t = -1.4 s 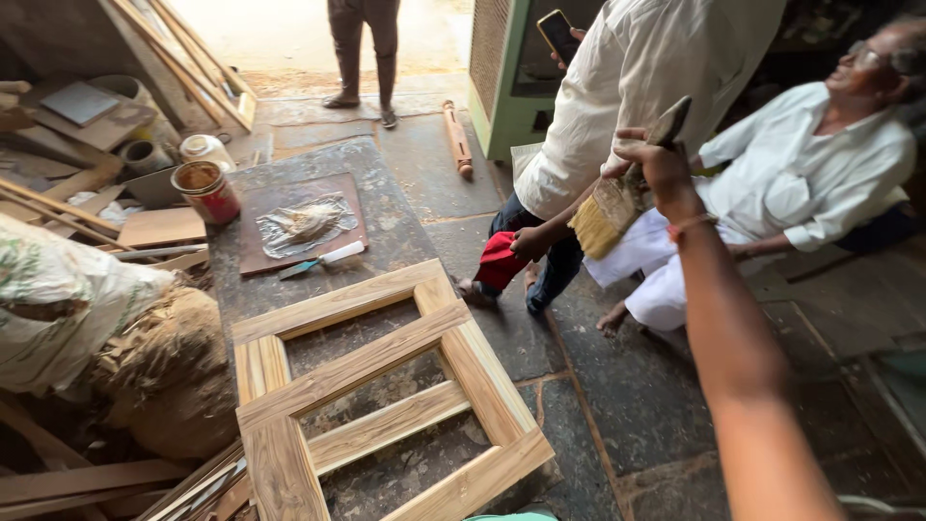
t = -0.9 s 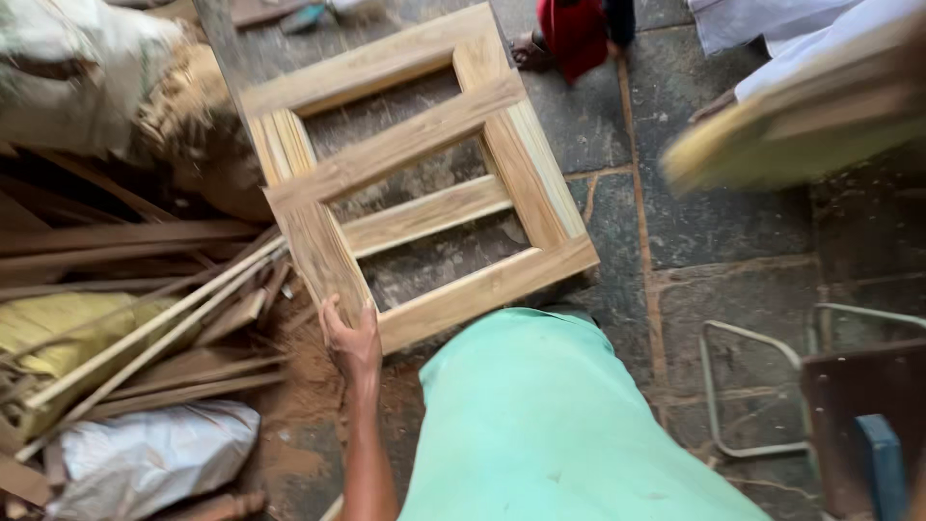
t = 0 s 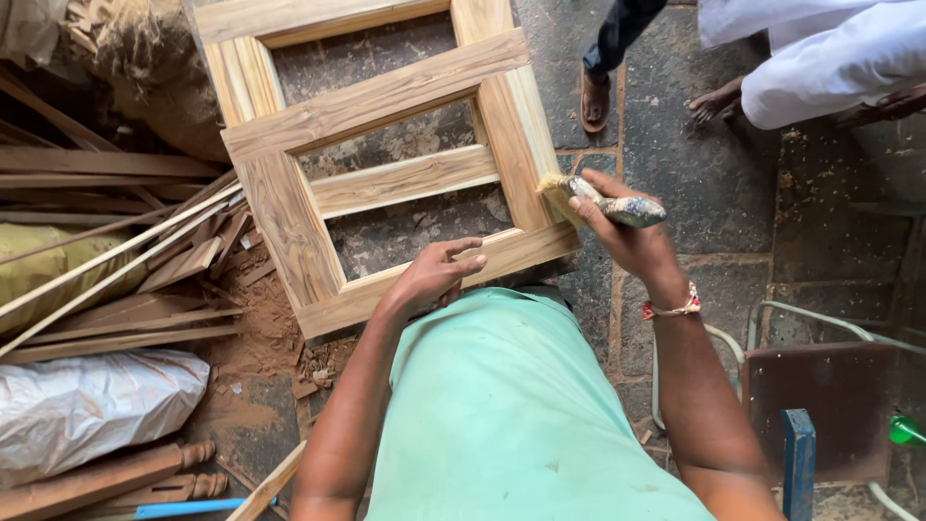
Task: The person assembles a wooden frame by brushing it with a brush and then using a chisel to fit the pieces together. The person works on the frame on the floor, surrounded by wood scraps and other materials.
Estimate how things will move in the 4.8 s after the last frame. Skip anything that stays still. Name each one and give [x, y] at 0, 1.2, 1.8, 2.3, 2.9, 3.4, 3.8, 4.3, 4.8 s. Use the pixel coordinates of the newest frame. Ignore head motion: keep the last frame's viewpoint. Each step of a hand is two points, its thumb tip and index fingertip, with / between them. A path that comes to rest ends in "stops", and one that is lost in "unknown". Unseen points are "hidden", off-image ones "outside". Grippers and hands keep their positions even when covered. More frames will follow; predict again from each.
wide paintbrush: [593, 201] [589, 224] [512, 310] [476, 302] [535, 271] [548, 265] [553, 253] [556, 261] [568, 251]
left hand: [487, 260]/[479, 241] [468, 279]/[470, 264] [416, 284]/[429, 254] [384, 284]/[392, 262] [448, 318]/[369, 174] [418, 363]/[459, 247] [413, 292]/[398, 253] [436, 292]/[443, 235] [426, 291]/[441, 241]
right hand: [579, 200]/[585, 172] [573, 232]/[576, 200] [505, 314]/[505, 278] [468, 314]/[469, 279] [531, 276]/[534, 239] [538, 268]/[542, 234] [541, 256]/[545, 225] [543, 263]/[545, 230] [556, 251]/[558, 221]

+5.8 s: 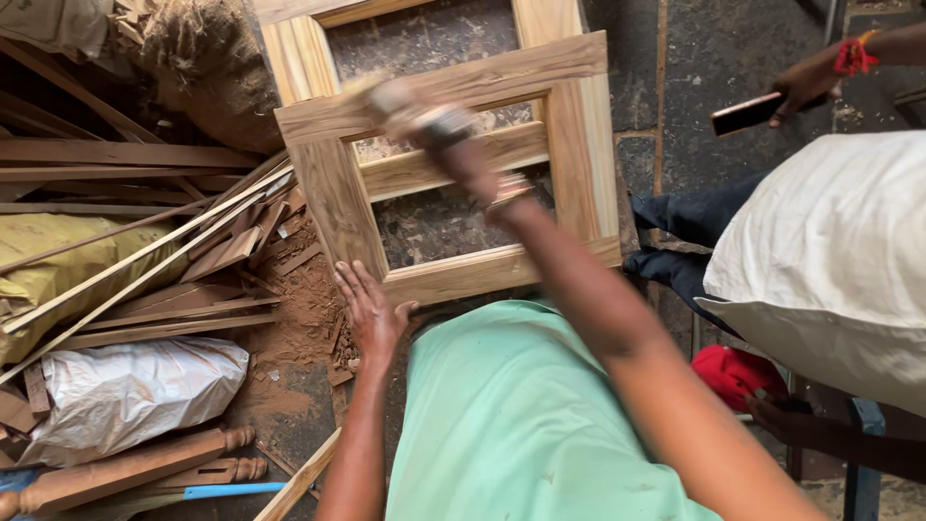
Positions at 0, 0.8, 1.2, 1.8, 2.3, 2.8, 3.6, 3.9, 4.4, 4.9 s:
wide paintbrush: [408, 113] [345, 59] outside outside stops
chisel with white handle: hidden outside outside outside [578, 99] [571, 252] [580, 242] [570, 119] [582, 149] [572, 149]
rectangular wooden frame: [453, 182] [459, 184] [463, 197] [466, 199] [457, 189] [445, 185] stops
left hand: [419, 305]/[349, 263] [354, 197]/[319, 188] [351, 119]/[299, 105] [353, 117]/[298, 106] [320, 94]/[247, 64] [520, 254]/[466, 137] [397, 52]/outside [410, 64]/[358, 16] [412, 72]/[357, 38] [414, 77]/[361, 44]
right hand: [418, 115]/[420, 103] [346, 36]/[350, 50] outside/[406, 8] outside [557, 99]/[560, 103] [573, 223]/[566, 218] [579, 202]/[575, 193] [565, 115]/[572, 105] [553, 114]/[562, 83] [555, 112]/[564, 76]

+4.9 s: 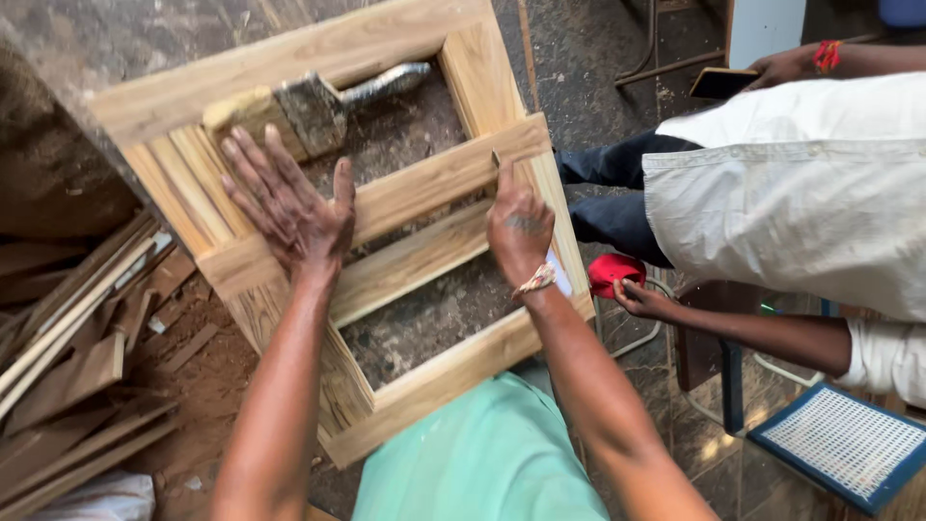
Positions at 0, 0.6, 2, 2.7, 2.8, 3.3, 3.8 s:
chisel with white handle: [532, 226] [549, 234] [573, 319] [571, 299] [573, 299] [580, 314] [568, 268]
rectangular wooden frame: [408, 287] [407, 271] [362, 237] [379, 244] [381, 256] [391, 286] [388, 274]
left hand: [342, 166]/[263, 135] [342, 313]/[239, 329] [476, 332]/[446, 307] [461, 313]/[435, 309] [457, 311]/[432, 308] [451, 310]/[429, 308] [448, 308]/[427, 304]
right hand: [508, 190]/[509, 154] [509, 244]/[556, 212] [540, 297]/[533, 281] [529, 277]/[518, 267] [531, 278]/[519, 269] [536, 295]/[514, 280] [520, 247]/[513, 244]

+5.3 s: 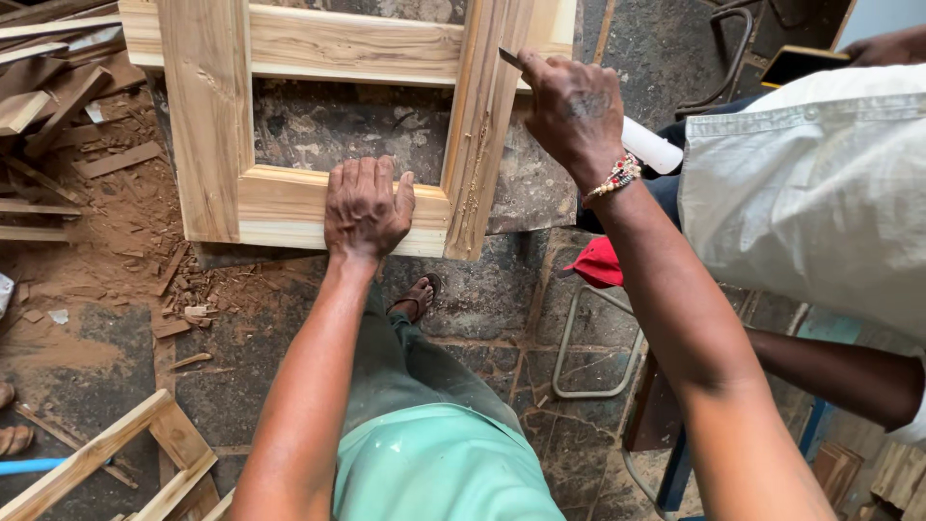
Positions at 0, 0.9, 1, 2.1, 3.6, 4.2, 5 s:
chisel with white handle: [593, 113] [595, 103] [595, 102] [765, 2] [584, 168] [608, 69] [594, 182]
rectangular wooden frame: [354, 61] [353, 62] [355, 67] [360, 29] [360, 40] [353, 56] [355, 81]
right hand: [540, 68]/[524, 60] [540, 51]/[537, 56] [541, 50]/[539, 54] outside [533, 129]/[512, 112] [563, 23]/[542, 29] [531, 150]/[516, 145]

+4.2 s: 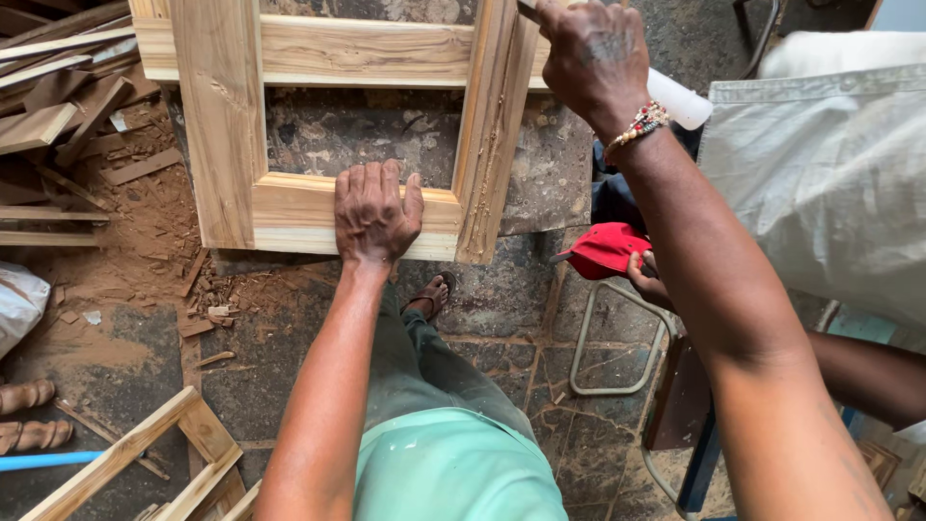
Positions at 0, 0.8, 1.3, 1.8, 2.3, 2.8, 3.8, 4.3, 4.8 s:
chisel with white handle: [619, 65] [605, 181] [559, 256] [569, 240] [564, 264] [585, 248] [614, 201] [640, 229] [633, 272]
rectangular wooden frame: [362, 61] [364, 86] [363, 87] [366, 95] [375, 30] [373, 47] outside outside [394, 75]
left hand: [413, 178]/[389, 167] [410, 176]/[391, 166] [412, 177]/[392, 168] [412, 177]/[393, 169] [425, 188]/[399, 164] [316, 132]/[237, 89] [464, 104]/outside outside outside
right hand: [571, 20]/[550, 27] [541, 150]/[525, 145] [518, 213]/[502, 177] [523, 207]/[511, 189] [535, 226]/[528, 220] [580, 249]/[584, 238] [623, 215]/[623, 200] [649, 231]/[651, 218] [639, 267]/[639, 258]

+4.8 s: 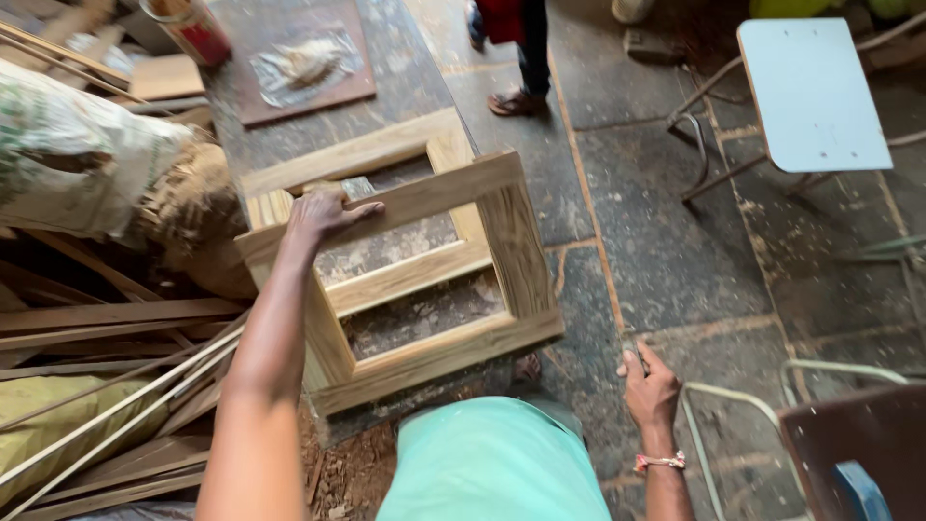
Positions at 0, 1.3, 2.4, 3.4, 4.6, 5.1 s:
wide paintbrush: [356, 188] [356, 188] [356, 188] [356, 201] [246, 178] [450, 254]
chisel with white handle: [637, 359] [538, 311] [525, 265] [396, 227] stops
rectangular wooden frame: [408, 287] [420, 273] [383, 219] stops
left hand: [384, 212]/[342, 220] [309, 400]/[304, 397] [297, 312]/[256, 294] [307, 395]/[259, 395] [324, 498]/[302, 517] [306, 463]/[288, 480]
right hand: [629, 353]/[630, 345] [518, 320]/[533, 303] [489, 273]/[512, 270] [378, 210]/[374, 197] [259, 209]/[261, 195] [463, 248]/[474, 226]

